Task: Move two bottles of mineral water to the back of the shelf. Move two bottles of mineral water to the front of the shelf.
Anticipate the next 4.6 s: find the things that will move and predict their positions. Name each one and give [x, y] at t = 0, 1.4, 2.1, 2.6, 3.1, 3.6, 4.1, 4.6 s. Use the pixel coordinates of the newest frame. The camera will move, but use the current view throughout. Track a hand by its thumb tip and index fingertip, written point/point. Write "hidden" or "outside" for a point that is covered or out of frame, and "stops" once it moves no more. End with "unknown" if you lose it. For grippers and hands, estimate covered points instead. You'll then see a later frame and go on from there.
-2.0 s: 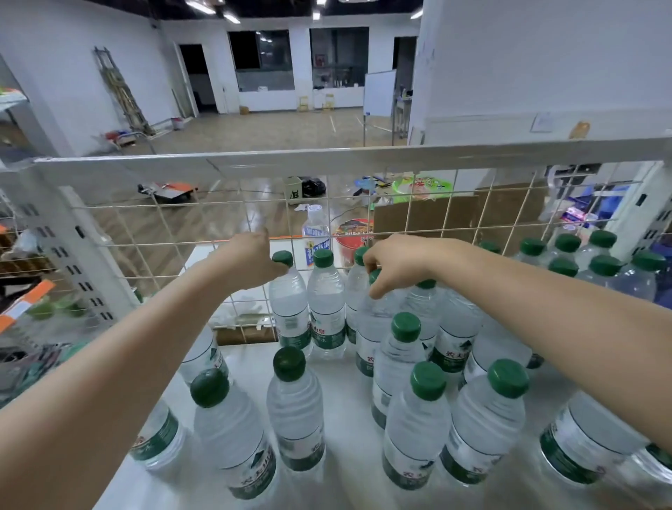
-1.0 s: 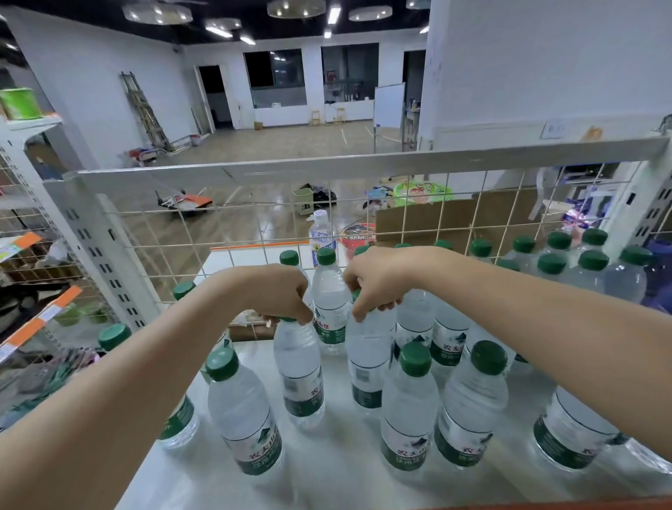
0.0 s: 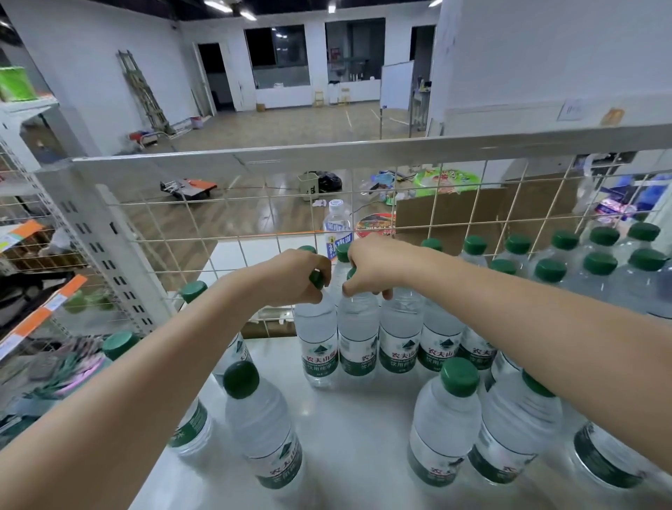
green-capped water bottle: [262, 428] [268, 419] [271, 340] [269, 333] [271, 303] stops
green-capped water bottle: [227, 347] [229, 339] [261, 287] [259, 279] [269, 269] stops
green-capped water bottle: [187, 424] [187, 424] [187, 424] [187, 424] [187, 424] [187, 424] [161, 419] [159, 411]
green-capped water bottle: [444, 425] [444, 425] [444, 425] [444, 425] [444, 425] [444, 425] [444, 425] [434, 439]
left hand: [317, 291]/[328, 278] [233, 291]/[227, 285] [258, 270]/[274, 260] [256, 263]/[269, 244] [230, 301]/[217, 296] [228, 309]/[218, 313] [147, 355]/[128, 330] [159, 341]/[139, 343]
right hand: [349, 287]/[365, 277] [240, 373]/[247, 356] [249, 292]/[265, 279] [250, 286]/[263, 273] [255, 288]/[267, 269] [309, 297]/[317, 288] [391, 340]/[426, 329] [418, 379]/[450, 379]

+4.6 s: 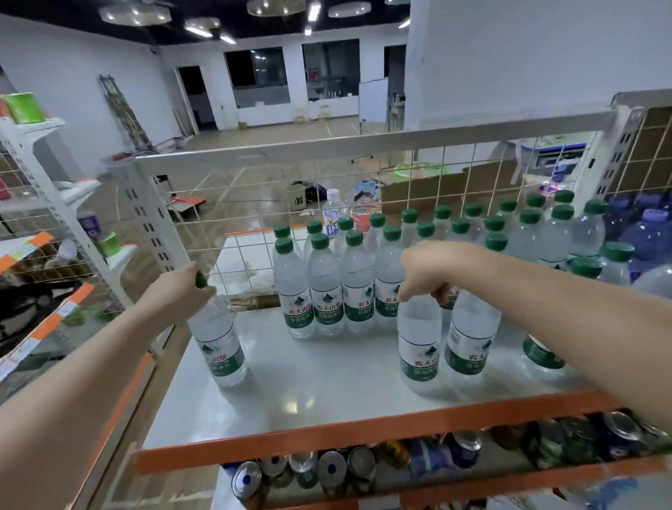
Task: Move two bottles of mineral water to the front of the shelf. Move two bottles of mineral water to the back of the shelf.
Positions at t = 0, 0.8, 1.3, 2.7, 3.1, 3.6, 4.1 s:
green-capped water bottle: [216, 336] [289, 313] [293, 313] [290, 304] stops
green-capped water bottle: [419, 339] [331, 305] [326, 302] [346, 297] stops
green-capped water bottle: [472, 331] [472, 331] [472, 331] [479, 327] [467, 321] [383, 303] [373, 302]
green-capped water bottle: [494, 248] [494, 248] [494, 248] [500, 284] [492, 288] [436, 299] [409, 292]
left hand: [213, 286]/[198, 287] [295, 268]/[281, 265] [298, 263]/[281, 261] [511, 287]/[477, 266] [473, 267]/[450, 270] [396, 259]/[379, 258] [379, 255]/[366, 255]
right hand: [404, 292]/[425, 284] [313, 266]/[332, 261] [314, 259]/[329, 260] [484, 245]/[494, 231] [467, 257]/[489, 249] [416, 262]/[439, 256] [391, 253]/[405, 246]

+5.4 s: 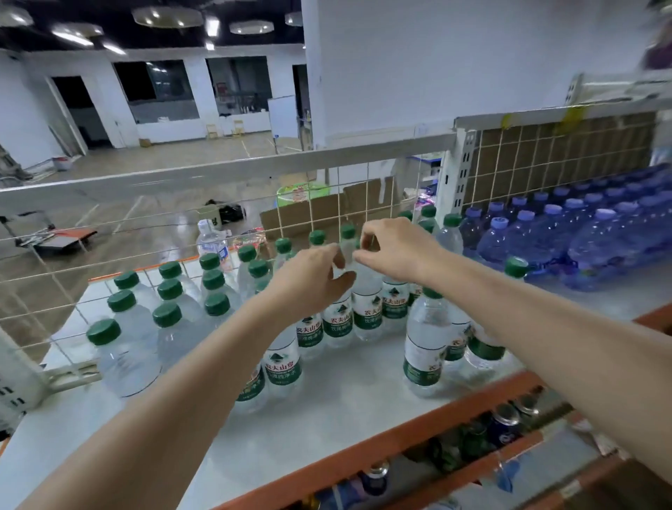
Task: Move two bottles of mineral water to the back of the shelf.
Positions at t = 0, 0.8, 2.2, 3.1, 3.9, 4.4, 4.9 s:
green-capped water bottle: [426, 342] [420, 335] [316, 332] [318, 339] stops
green-capped water bottle: [456, 331] [473, 307] [357, 311] [370, 317] [373, 312] [366, 311] [365, 311]
green-capped water bottle: [490, 331] [490, 331] [490, 331] [490, 331] [463, 297] [395, 304] [392, 306]
left hand: [355, 271]/[343, 263] [434, 284]/[419, 281] [329, 302]/[311, 279] [408, 254]/[384, 229] [359, 265]/[348, 265] [360, 265]/[344, 262] [360, 271]/[346, 268]
right hand: [352, 250]/[364, 250] [432, 276]/[443, 269] [333, 281]/[346, 268] [428, 250]/[436, 245] [445, 259]/[461, 254] [376, 269]/[390, 260] [372, 265]/[390, 256]

